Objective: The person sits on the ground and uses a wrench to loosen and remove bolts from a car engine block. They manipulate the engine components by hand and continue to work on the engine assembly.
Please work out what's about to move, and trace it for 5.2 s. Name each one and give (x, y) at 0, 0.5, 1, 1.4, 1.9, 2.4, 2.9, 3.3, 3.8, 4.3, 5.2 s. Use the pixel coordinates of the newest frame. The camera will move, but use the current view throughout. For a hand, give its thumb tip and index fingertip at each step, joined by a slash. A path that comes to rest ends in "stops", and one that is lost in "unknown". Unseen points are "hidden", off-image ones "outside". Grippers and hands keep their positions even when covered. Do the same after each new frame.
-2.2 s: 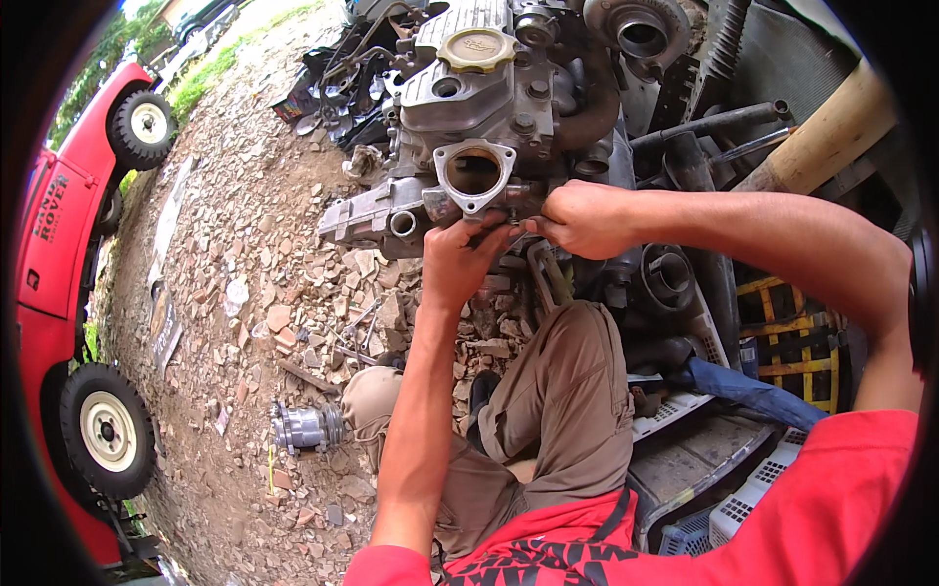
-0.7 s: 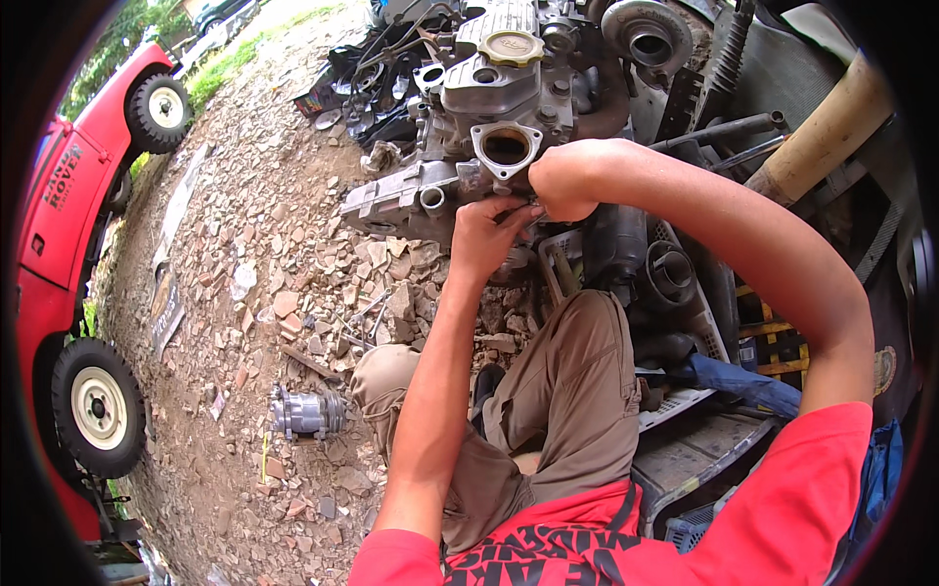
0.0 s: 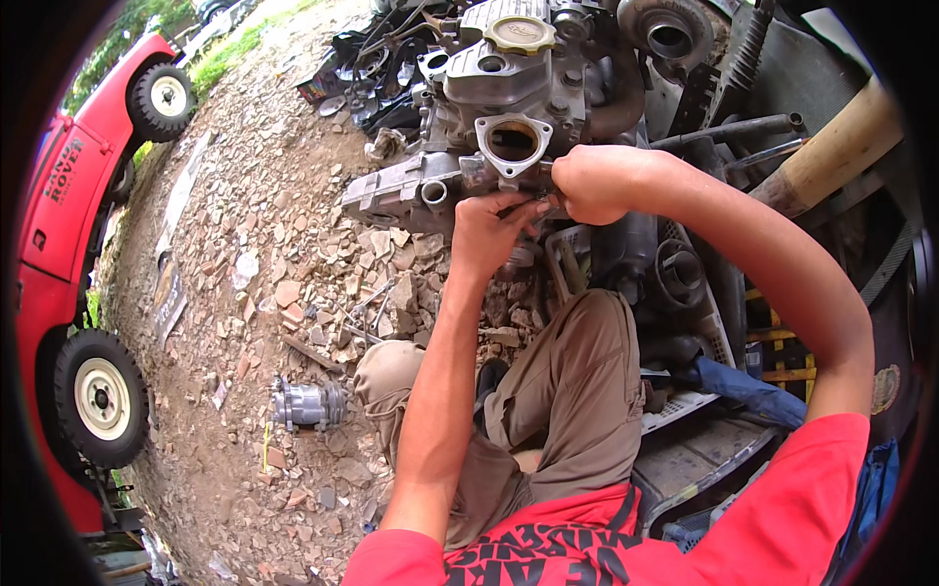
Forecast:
small silver wrench: (549, 199) (552, 204) (556, 217) (550, 199) (555, 198) (549, 168) (553, 184) (558, 191) (565, 208) (563, 207) (553, 202)
left hand: (540, 207)/(535, 201) (530, 213)/(526, 204) (528, 220)/(524, 209) (533, 204)/(529, 194) (536, 205)/(536, 197) (538, 201)/(533, 195) (532, 205)/(529, 200) (527, 211)/(523, 207) (501, 225)/(498, 209) (530, 217)/(522, 207) (536, 211)/(532, 206)
right hand: (575, 206)/(584, 206) (567, 211)/(585, 218) (566, 224)/(580, 231) (563, 215)/(575, 212) (574, 218)/(583, 218) (563, 173)/(571, 169) (600, 110)/(592, 184) (622, 147)/(618, 206) (654, 216)/(636, 252) (646, 188)/(639, 244) (573, 196)/(590, 199)

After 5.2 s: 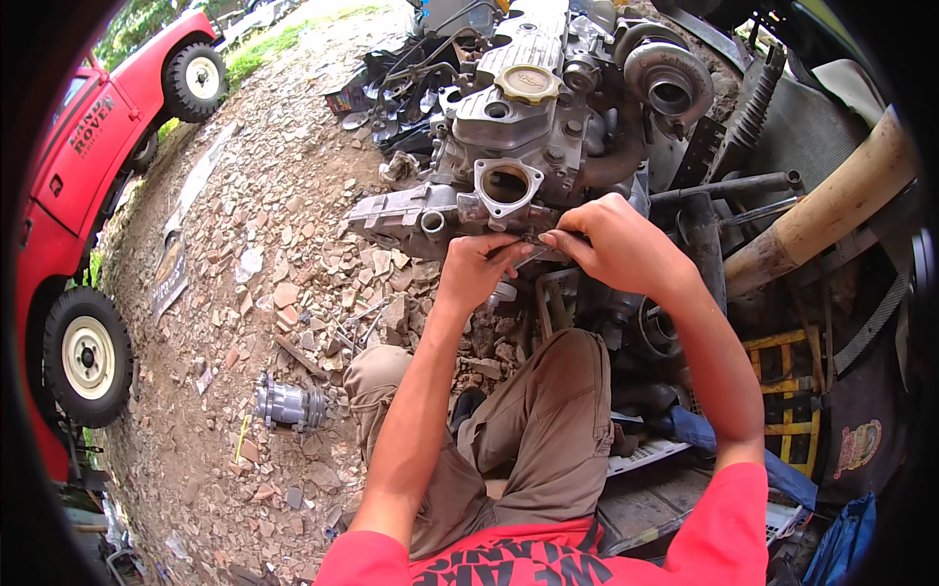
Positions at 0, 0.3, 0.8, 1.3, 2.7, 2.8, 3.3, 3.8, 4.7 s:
small silver wrench: (538, 242) (524, 234) (566, 256) (565, 270) (545, 274) (544, 272) (546, 244) (546, 251) (546, 263)
left hand: (525, 249)/(523, 244) (516, 248)/(516, 238) (506, 259)/(503, 250) (496, 291)/(499, 270) (495, 301)/(491, 283) (497, 297)/(492, 276) (511, 275)/(504, 268) (513, 253)/(509, 247) (498, 275)/(492, 258)
right hand: (557, 238)/(573, 242) (534, 228)/(549, 225) (539, 262)/(546, 250) (546, 274)/(559, 279) (635, 292)/(615, 317) (634, 289)/(614, 316) (595, 261)/(606, 289) (525, 207)/(540, 252) (626, 294)/(614, 306)

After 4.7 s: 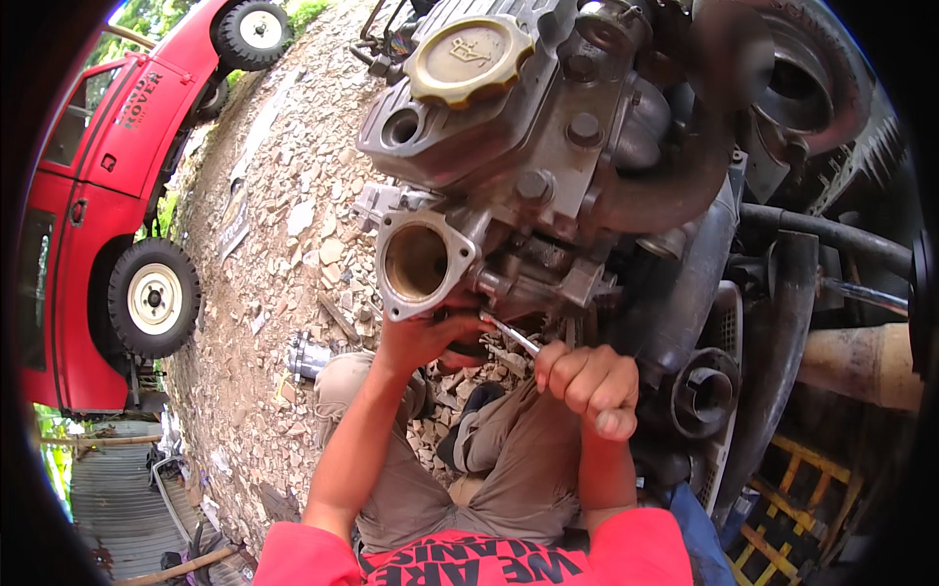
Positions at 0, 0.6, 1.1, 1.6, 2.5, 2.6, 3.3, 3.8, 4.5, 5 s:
small silver wrench: (519, 340) (523, 333) (471, 349) (486, 348) (510, 346) (516, 341) (508, 346) (512, 345) (517, 344) (526, 342)
left hand: (481, 321)/(473, 301) (503, 313)/(497, 304) (502, 307)/(502, 299) (487, 292)/(489, 291) (485, 324)/(482, 295) (485, 321)/(482, 291) (503, 322)/(500, 309) (501, 299)/(509, 289) (488, 322)/(488, 295) (489, 321)/(487, 313)
right hand: (603, 429)/(605, 412) (610, 402)/(615, 411) (507, 350)/(530, 402) (367, 307)/(408, 345) (622, 451)/(588, 426) (660, 433)/(598, 419) (683, 394)/(606, 415) (410, 329)/(478, 387) (579, 470)/(606, 429) (646, 418)/(619, 422)

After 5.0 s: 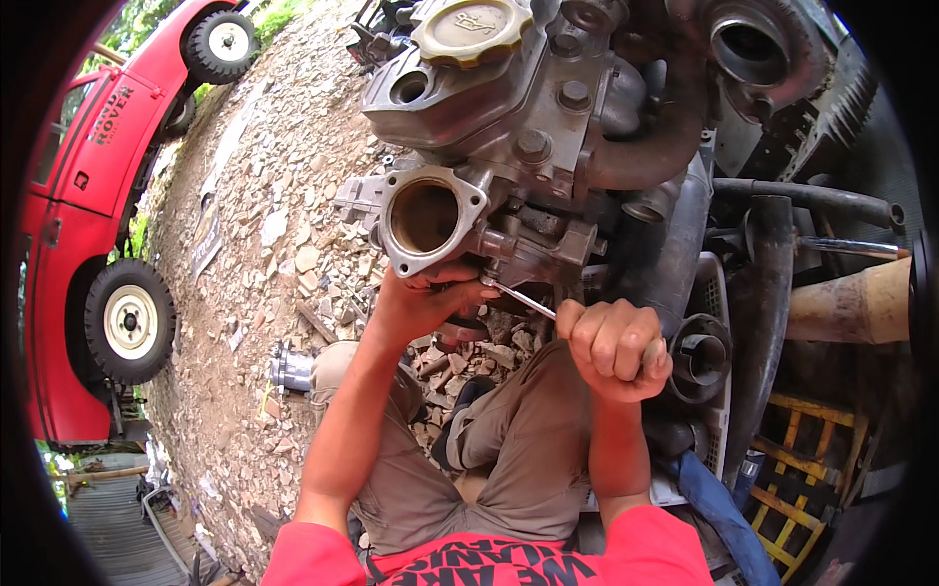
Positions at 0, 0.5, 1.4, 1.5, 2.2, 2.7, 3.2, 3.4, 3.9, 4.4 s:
small silver wrench: (533, 303) (462, 319) (519, 293) (526, 303) (513, 339) hidden hidden hidden (461, 320) (534, 301)
left hand: (487, 294)/(485, 286) (491, 268)/(497, 262) (469, 288)/(468, 279) (471, 294)/(468, 285) (497, 299)/(494, 288) (503, 260)/(498, 258) (478, 259)/(480, 260) (482, 262)/(483, 255) (506, 274)/(500, 265) (496, 294)/(483, 280)
right hand: (665, 361)/(632, 379) (482, 277)/(497, 348) (563, 394)/(599, 370) (621, 380)/(623, 367) (590, 385)/(597, 413) (365, 259)/(439, 320) (359, 343)/(439, 355) (365, 359)/(456, 366) (461, 377)/(535, 369) (656, 385)/(629, 378)

